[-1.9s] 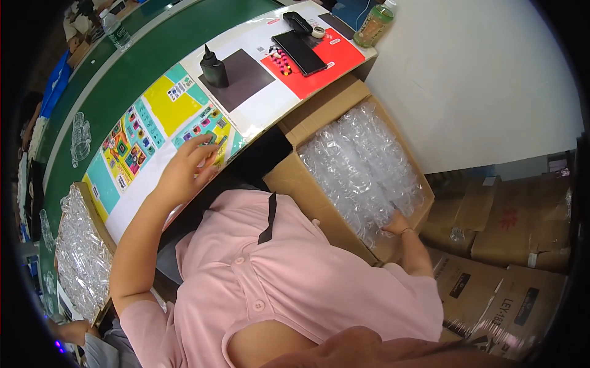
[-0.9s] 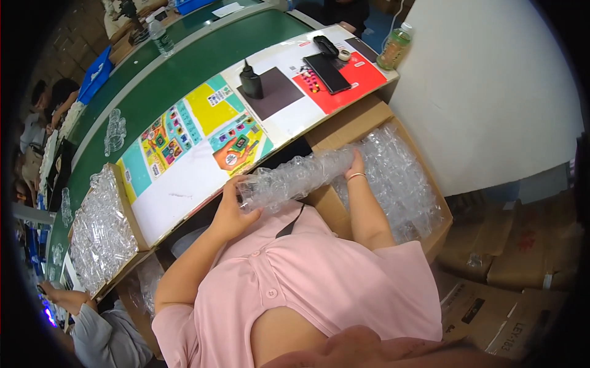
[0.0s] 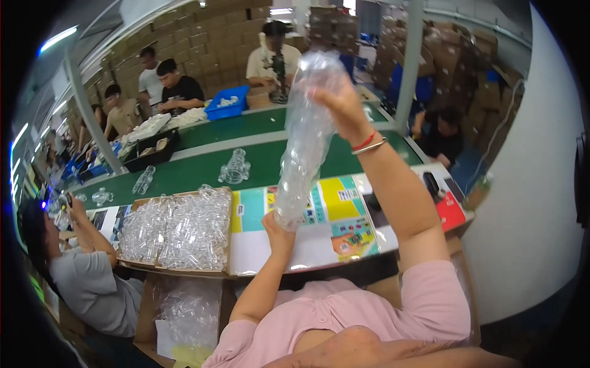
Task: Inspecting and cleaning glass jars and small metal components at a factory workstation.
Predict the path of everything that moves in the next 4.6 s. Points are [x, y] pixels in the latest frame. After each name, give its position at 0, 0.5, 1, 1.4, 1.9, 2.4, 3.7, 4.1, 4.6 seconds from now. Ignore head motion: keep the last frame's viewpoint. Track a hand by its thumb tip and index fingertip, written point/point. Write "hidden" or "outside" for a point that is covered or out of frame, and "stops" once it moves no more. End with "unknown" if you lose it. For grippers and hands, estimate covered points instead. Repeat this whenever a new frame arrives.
clear jar-shaped shell: [316, 90] [264, 109] [262, 105] [255, 104] [313, 41] [331, 182] [334, 191] [340, 182] [343, 194]
clear jar-shaped shell: [307, 138] [269, 143] [266, 145] [270, 161] [270, 160] [269, 156] [264, 148] stops
clear jar-shaped shell: [298, 175] [275, 175] [273, 174] [276, 188] [277, 190] [277, 188] [277, 178] stops
clear jar-shaped shell: [290, 210] [285, 214] [284, 214] [285, 219] [286, 221] [286, 221] [284, 211] stops
clear plastic wrapping: [304, 129] [251, 133] [232, 111] [228, 111] [279, 75] [321, 174] [352, 220] [355, 214] [363, 213]
left hand: [295, 222]/[275, 211] [294, 206]/[269, 172] [293, 195]/[261, 174] [290, 197]/[260, 173] [290, 200]/[262, 176] [291, 196]/[250, 169] [279, 163]/[243, 115] [275, 158]/[242, 113] [275, 159]/[242, 117]
right hand: [318, 91]/[321, 69] [278, 98]/[240, 78] [240, 113]/[251, 57] [236, 126]/[255, 58] [300, 45]/[313, 20] [327, 179]/[332, 164] [330, 191]/[335, 167] [335, 183]/[341, 159] [337, 195]/[345, 163]

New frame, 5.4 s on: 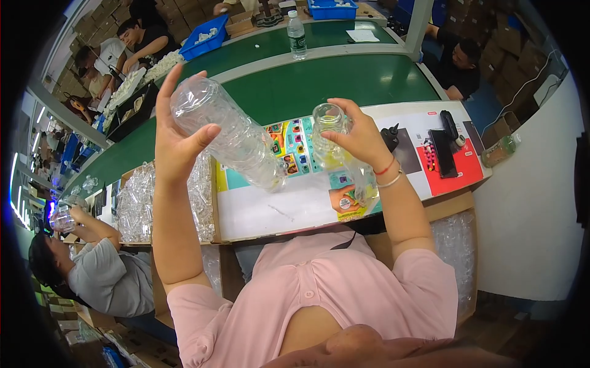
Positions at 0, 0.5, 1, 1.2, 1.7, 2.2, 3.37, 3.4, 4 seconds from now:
clear jar-shaped shell: [207, 114] [163, 86] [124, 88] [88, 112] [214, 159] [220, 165] [214, 161] stops
clear jar-shaped shell: [239, 146] [233, 150] [233, 150] [233, 150] [233, 150] [232, 152] [244, 121] [244, 118] [275, 96]
clear jar-shaped shell: [265, 171] [262, 175] [262, 175] [262, 175] [262, 175] [254, 177] [255, 158] [256, 156] [268, 156]
clear plastic wrapping: [358, 179] [338, 174] [260, 130] [252, 87] [338, 148] [284, 170] [286, 152] [287, 151] [311, 135]
left hand: [221, 125]/[184, 67] [144, 61]/[129, 43] [54, 79]/[57, 61] [33, 125]/[34, 116] [213, 145]/[201, 137] [205, 155]/[202, 153] [265, 183]/[234, 151] [269, 181]/[237, 151] [277, 184]/[250, 157]
right hand: [324, 138]/[330, 102] [323, 127]/[333, 92] [255, 115]/[254, 100] [284, 62]/[284, 60] [335, 115]/[338, 118] [239, 154]/[241, 112] [250, 123]/[251, 93] [250, 119]/[252, 88] [275, 88]/[290, 69]

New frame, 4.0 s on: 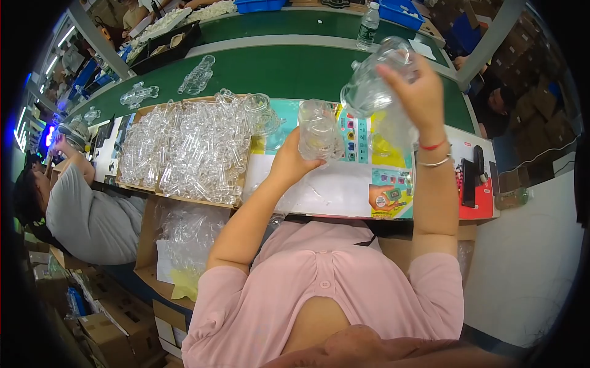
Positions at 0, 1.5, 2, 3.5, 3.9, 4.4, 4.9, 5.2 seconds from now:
clear jar-shaped shell: [379, 76] [356, 122] [356, 122] [351, 183] [351, 156] [356, 112] stops
clear jar-shaped shell: [319, 131] [307, 121] stops
clear plastic wrapping: [395, 127] [343, 206] [335, 213] [337, 231] [321, 232] [360, 307] [369, 310] [387, 308]
left hand: [322, 161]/[302, 126] [276, 213]/[281, 198] [319, 217]/[311, 207] [327, 221]/[315, 186] [321, 214]/[316, 186] [288, 333]/[293, 332] [291, 332]/[298, 337] [306, 313]/[319, 311]
right hand: [381, 70]/[393, 58] [346, 210]/[347, 187] [340, 204]/[336, 198] [339, 201]/[352, 151] [341, 166]/[356, 127] [352, 108]/[365, 83] [345, 184]/[346, 165] [358, 193]/[349, 185]

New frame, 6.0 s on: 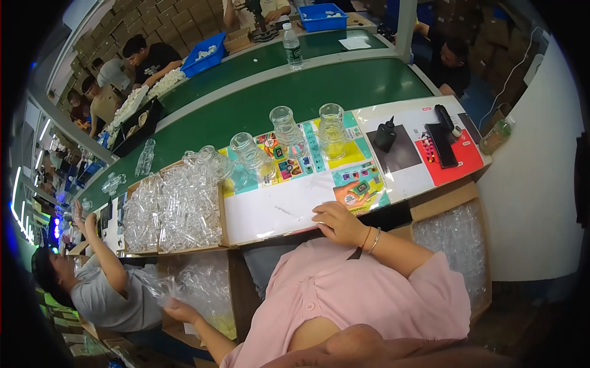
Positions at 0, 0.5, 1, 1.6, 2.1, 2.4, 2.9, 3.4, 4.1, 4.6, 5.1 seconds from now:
clear plastic wrapping: [166, 288] [219, 292] [235, 285] [209, 284] stops
black nozzle bottle: [385, 136] [385, 136] [385, 136] [385, 136] [385, 136] [385, 136] [393, 136] [398, 134] [386, 152] [320, 190] [290, 203]
small clear tube: hidden hidden hidden hidden hidden hidden hidden hidden hidden [147, 228] [186, 235]
left hand: [173, 297]/[170, 300] [246, 298]/[241, 294] [271, 308]/[272, 304] [224, 295]/[229, 294] [181, 269]/[184, 274] [267, 342]/[274, 324] [258, 330]/[266, 325] [289, 275]/[298, 258] [149, 237]/[140, 236] [148, 232]/[142, 230] [180, 245]/[175, 232]
right hand: [320, 229]/[316, 221] [322, 225]/[320, 216] [308, 219]/[305, 204] [308, 220]/[305, 205] [310, 229]/[303, 218] [379, 175]/[391, 157] [395, 145]/[410, 133] [388, 141]/[395, 133] [367, 159]/[368, 150] [305, 202]/[303, 193] [291, 217]/[288, 197]

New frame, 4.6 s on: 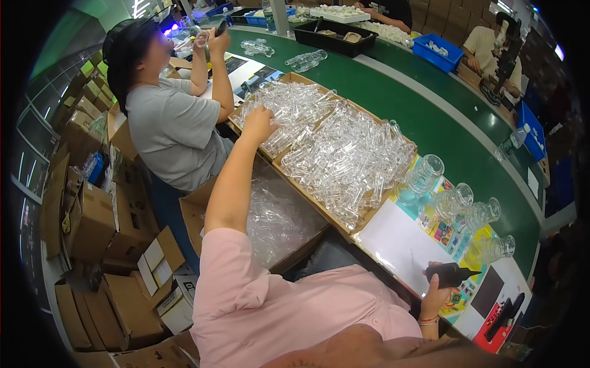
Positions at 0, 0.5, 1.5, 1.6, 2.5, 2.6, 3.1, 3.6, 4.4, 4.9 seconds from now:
black nozzle bottle: [448, 275] [428, 262] [482, 277] [478, 278] [470, 291] [470, 292] [459, 312] [447, 323] [471, 284] [474, 270]
small clear tube: [279, 122] [355, 204] [434, 257] [432, 258] [435, 262] [434, 262] [425, 266] [418, 271] [419, 260] [424, 222]
left hand: [277, 127]/[272, 118] [339, 206]/[345, 187] [417, 268]/[418, 251] [415, 269]/[418, 253] [412, 276]/[413, 262] [411, 275]/[416, 262] [414, 275]/[424, 260] [412, 279]/[418, 255] [414, 269]/[421, 250] [417, 233]/[424, 219]
right hand: [436, 274]/[439, 264] [422, 275]/[434, 258] [495, 283]/[491, 259] [489, 283]/[486, 260] [476, 296]/[478, 274] [475, 295]/[477, 277] [446, 311]/[467, 297] [425, 329]/[457, 314] [477, 287]/[479, 269] [485, 271]/[479, 265]

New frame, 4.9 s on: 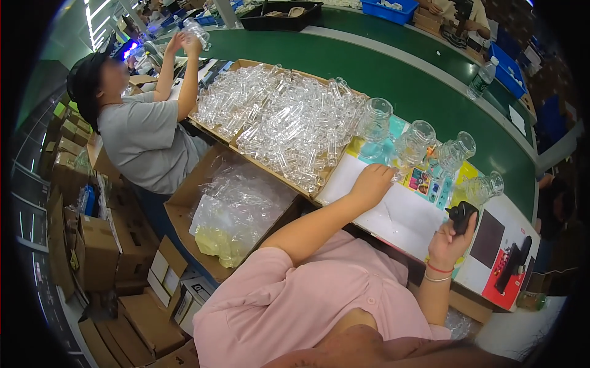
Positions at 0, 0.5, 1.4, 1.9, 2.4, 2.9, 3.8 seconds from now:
black nozzle bottle: [463, 216] [452, 217] [457, 258] [449, 259] [442, 266] [432, 280] [428, 274]
small clear tube: [396, 174] [383, 176] stops
small clear tube: hidden [305, 152] [409, 218] [407, 217] [398, 215] [386, 225] [390, 215]
left hand: [391, 186]/[395, 170] [310, 153]/[300, 145] [387, 237]/[385, 216] [383, 236]/[382, 215] [383, 231]/[387, 213] [384, 239]/[383, 208] [382, 227]/[380, 206]
right hand: [476, 216]/[468, 210] [468, 214]/[461, 207] [461, 266]/[474, 238] [443, 265]/[462, 243] [429, 270]/[459, 250] [412, 284]/[450, 276] [417, 278]/[449, 268]

